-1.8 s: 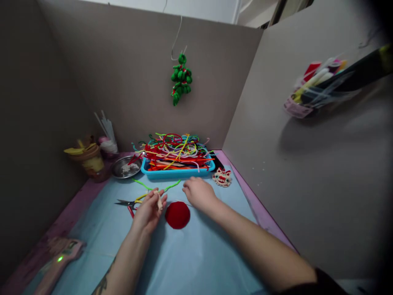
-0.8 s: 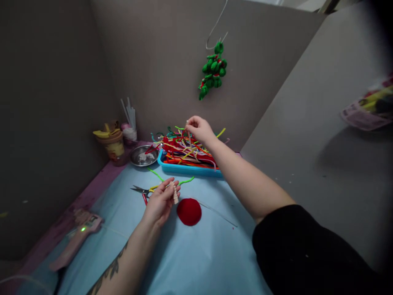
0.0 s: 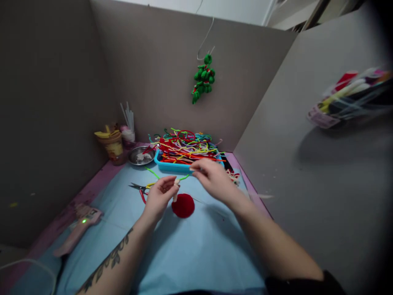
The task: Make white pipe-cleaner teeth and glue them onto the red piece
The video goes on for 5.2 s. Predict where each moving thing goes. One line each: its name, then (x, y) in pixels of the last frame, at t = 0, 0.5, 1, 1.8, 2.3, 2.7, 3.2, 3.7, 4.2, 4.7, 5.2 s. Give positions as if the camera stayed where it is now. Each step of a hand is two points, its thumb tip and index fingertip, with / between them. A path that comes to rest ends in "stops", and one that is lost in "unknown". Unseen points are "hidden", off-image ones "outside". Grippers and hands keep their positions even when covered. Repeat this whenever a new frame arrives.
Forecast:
coiled white pipe-cleaner piece: (176, 190) hidden hidden (187, 216) (190, 213) (193, 209) (196, 206) (195, 204) (195, 201) (194, 197) (191, 204)
long white pipe cleaner: (249, 193) (237, 211) (238, 213) (234, 213) (236, 220) (234, 207) (247, 224) (243, 222) (240, 215) (238, 220) (240, 220)
left hand: (179, 186)/(176, 178) (199, 204)/(195, 197) (199, 202)/(197, 199) (196, 207)/(192, 202) (194, 204)/(191, 202) (199, 211)/(193, 201) (196, 206)/(192, 201) (197, 204)/(189, 199) (197, 205)/(199, 201) (198, 200)/(194, 198) (197, 200)/(195, 201)
right hand: (195, 169)/(191, 170) (201, 201)/(194, 201) (202, 201)/(196, 201) (199, 205)/(194, 205) (198, 203)/(195, 203) (201, 209)/(194, 210) (200, 203)/(199, 202) (200, 200)/(203, 204) (199, 201)/(196, 200) (202, 200)/(198, 195) (201, 202)/(199, 204)

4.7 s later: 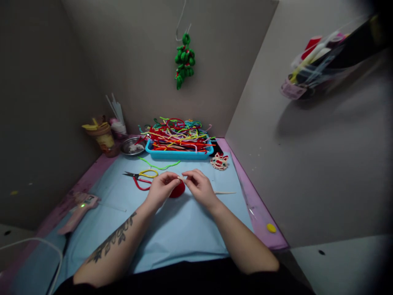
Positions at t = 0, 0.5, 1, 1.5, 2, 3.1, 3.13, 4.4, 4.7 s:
coiled white pipe-cleaner piece: (179, 178) (176, 183) (174, 189) (172, 194) (175, 200) (174, 175) stops
long white pipe cleaner: (217, 193) (219, 193) (219, 191) (219, 188) (219, 190) (228, 179) (227, 178) (235, 207) (233, 208)
left hand: (181, 180)/(179, 178) (181, 180)/(181, 181) (182, 181)/(180, 181) (181, 184)/(181, 179) (179, 186)/(182, 186) (183, 177)/(177, 185) (183, 177)/(177, 185) (183, 186)/(181, 184) (182, 182)/(178, 184)
right hand: (186, 180)/(182, 175) (185, 181)/(184, 183) (186, 182)/(183, 185) (186, 184)/(183, 186) (184, 185)/(184, 188) (182, 182)/(180, 185) (182, 182)/(179, 185) (183, 189)/(185, 190) (182, 184)/(183, 188)

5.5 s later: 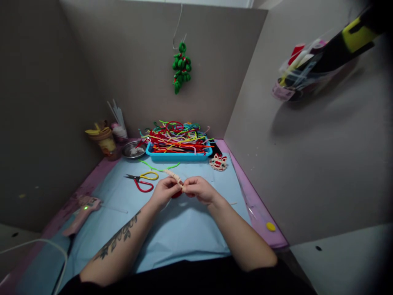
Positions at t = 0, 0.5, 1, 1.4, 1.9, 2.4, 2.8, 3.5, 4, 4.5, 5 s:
coiled white pipe-cleaner piece: (174, 176) (173, 173) (176, 174) (173, 178) (170, 172) (168, 173) (171, 175) (167, 171) (173, 174) (176, 179) (175, 171)
long white pipe cleaner: (232, 204) (221, 199) (234, 204) (199, 208) (222, 203) (213, 183) (193, 201) (217, 196) (193, 204) (194, 211) (183, 196)
left hand: (183, 186)/(181, 186) (180, 181)/(177, 185) (182, 183)/(182, 184) (183, 188)/(181, 189) (179, 179)/(178, 183) (178, 178)/(176, 182) (179, 182)/(178, 184) (178, 178)/(174, 180) (179, 184)/(177, 184) (181, 192)/(177, 193) (182, 182)/(179, 186)
right hand: (182, 189)/(184, 191) (184, 182)/(183, 187) (184, 188)/(185, 189) (185, 195)/(184, 194) (180, 184)/(179, 187) (180, 182)/(179, 186) (181, 188)/(181, 190) (180, 186)/(174, 184) (179, 187)/(180, 189) (178, 199)/(179, 197) (183, 185)/(182, 191)

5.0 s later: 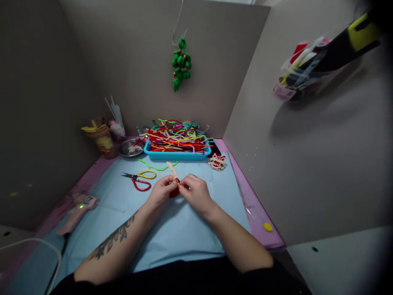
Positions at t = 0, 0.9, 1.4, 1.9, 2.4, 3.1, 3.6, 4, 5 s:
coiled white pipe-cleaner piece: (173, 170) (186, 174) (179, 180) (125, 159) (150, 165) (155, 168) (157, 168) (157, 169) (163, 171)
long white pipe cleaner: (181, 196) (169, 178) (219, 195) (160, 154) (128, 154) (131, 156) (131, 157) (139, 154) (138, 155)
thin metal rod: hidden hidden hidden (197, 163) (178, 177) stops
left hand: (179, 181)/(177, 185) (171, 178)/(173, 175) (174, 182)/(180, 176) (128, 162)/(129, 161) (149, 163)/(146, 162) (162, 168)/(156, 165) (164, 170)/(157, 164) (164, 171)/(157, 163) (162, 168)/(162, 167)
right hand: (180, 185)/(180, 190) (193, 183)/(191, 179) (184, 184)/(179, 181) (204, 171)/(201, 163) (182, 180)/(179, 179) stops

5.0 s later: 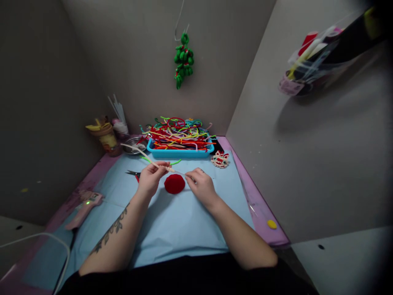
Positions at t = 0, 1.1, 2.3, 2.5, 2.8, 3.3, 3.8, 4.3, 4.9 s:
coiled white pipe-cleaner piece: (166, 168) (173, 172) (175, 172) (174, 172) (175, 173) (179, 175) (180, 173) stops
long white pipe cleaner: (141, 152) (117, 190) (127, 198) (107, 178) (91, 137) (112, 180) (118, 193) (129, 221) (118, 193)
left hand: (166, 165)/(165, 164) (170, 171)/(169, 167) (170, 170)/(167, 163) (174, 172)/(170, 161) (170, 169)/(170, 167) (177, 174)/(177, 175) (175, 175)/(175, 174) (176, 177)/(178, 176) (177, 177)/(179, 176)

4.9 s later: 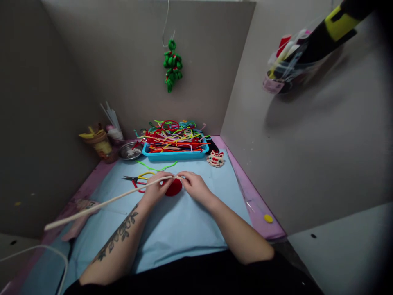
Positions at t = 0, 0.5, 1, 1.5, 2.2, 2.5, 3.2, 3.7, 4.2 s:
coiled white pipe-cleaner piece: (178, 177) (172, 187) (178, 181) (179, 182) (179, 183) (178, 178) (166, 131) (166, 139) (166, 139)
long white pipe cleaner: (114, 199) (170, 154) (188, 147) (183, 157) (187, 159) (185, 157) (117, 162) (121, 161) hidden
left hand: (173, 179)/(175, 178) (172, 178)/(171, 183) (169, 183)/(173, 181) (172, 185)/(177, 180) (174, 184)/(177, 182) (174, 180)/(176, 172) (164, 134)/(166, 135) (165, 140)/(166, 144) (167, 139)/(166, 146)
right hand: (182, 179)/(175, 176) (180, 185)/(171, 185) (177, 182)/(173, 181) (177, 183)/(174, 183) (181, 182)/(177, 183) (179, 178)/(177, 179) (169, 134)/(167, 131) (167, 140)/(165, 139) (170, 144)/(165, 139)

